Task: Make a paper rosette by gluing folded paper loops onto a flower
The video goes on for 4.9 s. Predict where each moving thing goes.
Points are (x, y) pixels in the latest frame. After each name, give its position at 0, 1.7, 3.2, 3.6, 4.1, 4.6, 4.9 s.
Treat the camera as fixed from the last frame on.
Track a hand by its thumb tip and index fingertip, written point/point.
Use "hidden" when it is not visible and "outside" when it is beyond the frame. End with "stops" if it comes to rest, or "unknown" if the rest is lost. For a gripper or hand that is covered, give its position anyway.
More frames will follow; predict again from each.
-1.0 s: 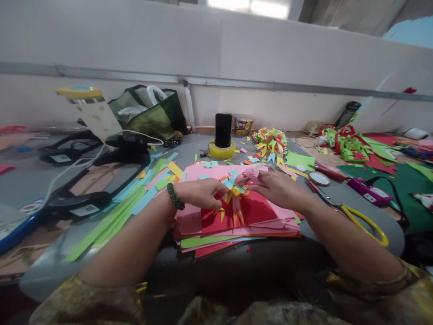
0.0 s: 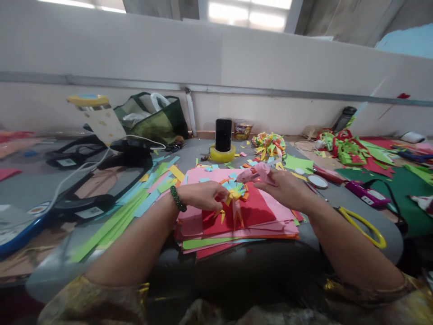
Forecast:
pink hot glue gun: (260, 172) hidden (361, 195) stops
small red paper loop: (221, 199) (226, 178) (230, 185) stops
left hand: (218, 209)/(218, 205) (228, 184)/(224, 182) (219, 192)/(225, 196) (219, 193)/(224, 196) stops

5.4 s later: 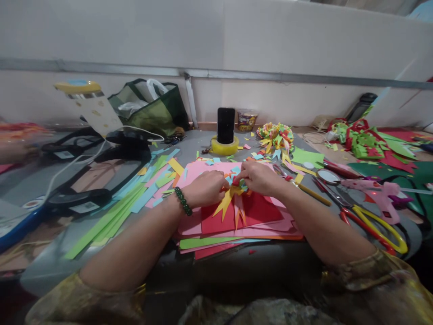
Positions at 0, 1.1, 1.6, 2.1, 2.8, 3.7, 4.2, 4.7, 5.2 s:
narrow red paper strip: hidden hidden hidden hidden hidden (245, 169) (235, 170) (225, 183) (227, 172)
left hand: (220, 191)/(221, 198) (218, 190)/(222, 198) (218, 187)/(225, 192) (213, 158)/(218, 158) (218, 163)/(221, 166) (244, 177)/(234, 183) (240, 174)/(233, 178) (234, 194)/(229, 193) (244, 179)/(236, 180)
right hand: (245, 178)/(232, 183) (241, 181)/(233, 186) (242, 177)/(232, 179) (294, 125)/(290, 132) (301, 172)/(296, 172) (235, 190)/(226, 186) (246, 174)/(238, 175) (238, 208)/(237, 210) (244, 184)/(243, 189)

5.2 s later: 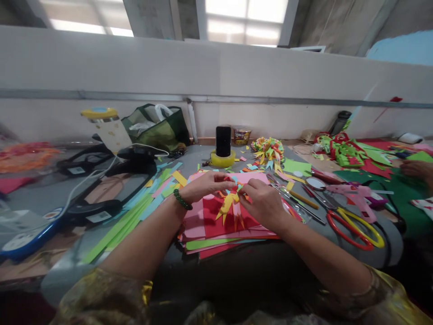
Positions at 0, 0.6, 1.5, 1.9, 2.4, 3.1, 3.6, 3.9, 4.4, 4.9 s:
narrow red paper strip: (226, 181) (226, 183) (229, 178) (230, 177) (226, 178) (226, 177) (223, 174) (223, 172) (227, 177) (229, 178)
left hand: (240, 185)/(233, 187) (237, 193)/(233, 188) (243, 187)/(233, 189) (241, 189)/(232, 189) (241, 186)/(235, 187) (240, 184)/(232, 188) (239, 181)/(230, 183) (233, 175)/(225, 179) (242, 184)/(232, 184) (242, 187)/(234, 184)
right hand: (241, 191)/(240, 196) (235, 190)/(235, 196) (234, 186)/(238, 194) (234, 185)/(241, 195) (233, 186)/(239, 195) (234, 187)/(237, 197) (231, 198)/(239, 207) (281, 272)/(294, 284) (235, 186)/(239, 193) (236, 186)/(237, 190)

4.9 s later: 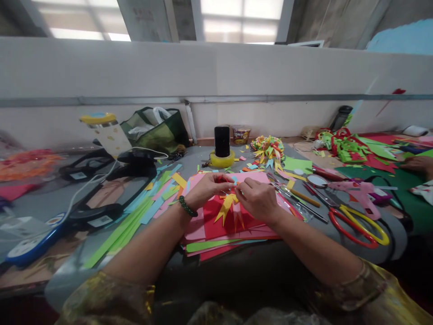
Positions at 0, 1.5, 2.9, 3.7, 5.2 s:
left hand: (240, 187)/(234, 184) (241, 184)/(230, 188) (231, 176)/(228, 187) (227, 171)/(224, 190) (244, 184)/(237, 190)
right hand: (236, 186)/(237, 190) (230, 187)/(235, 194) (230, 187)/(239, 195) (229, 187)/(238, 196) (239, 176)/(237, 179)

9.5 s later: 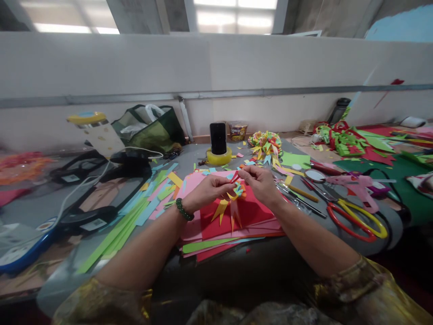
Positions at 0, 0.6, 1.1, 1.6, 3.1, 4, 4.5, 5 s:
narrow red paper strip: (235, 177) (230, 169) (228, 164) (225, 171) (229, 179) (222, 178) stops
left hand: (242, 187)/(237, 194) (239, 176)/(238, 184) (233, 174)/(240, 178) (239, 180)/(232, 183) (238, 186)/(232, 183) (236, 185)/(230, 186) (230, 187)/(231, 177) (233, 188)/(229, 183)
right hand: (236, 170)/(239, 179) (237, 168)/(236, 173) (227, 182)/(229, 186) (236, 184)/(235, 189) (235, 185)/(234, 191) (233, 186)/(234, 193) (232, 187)/(232, 192) (229, 188)/(232, 196)

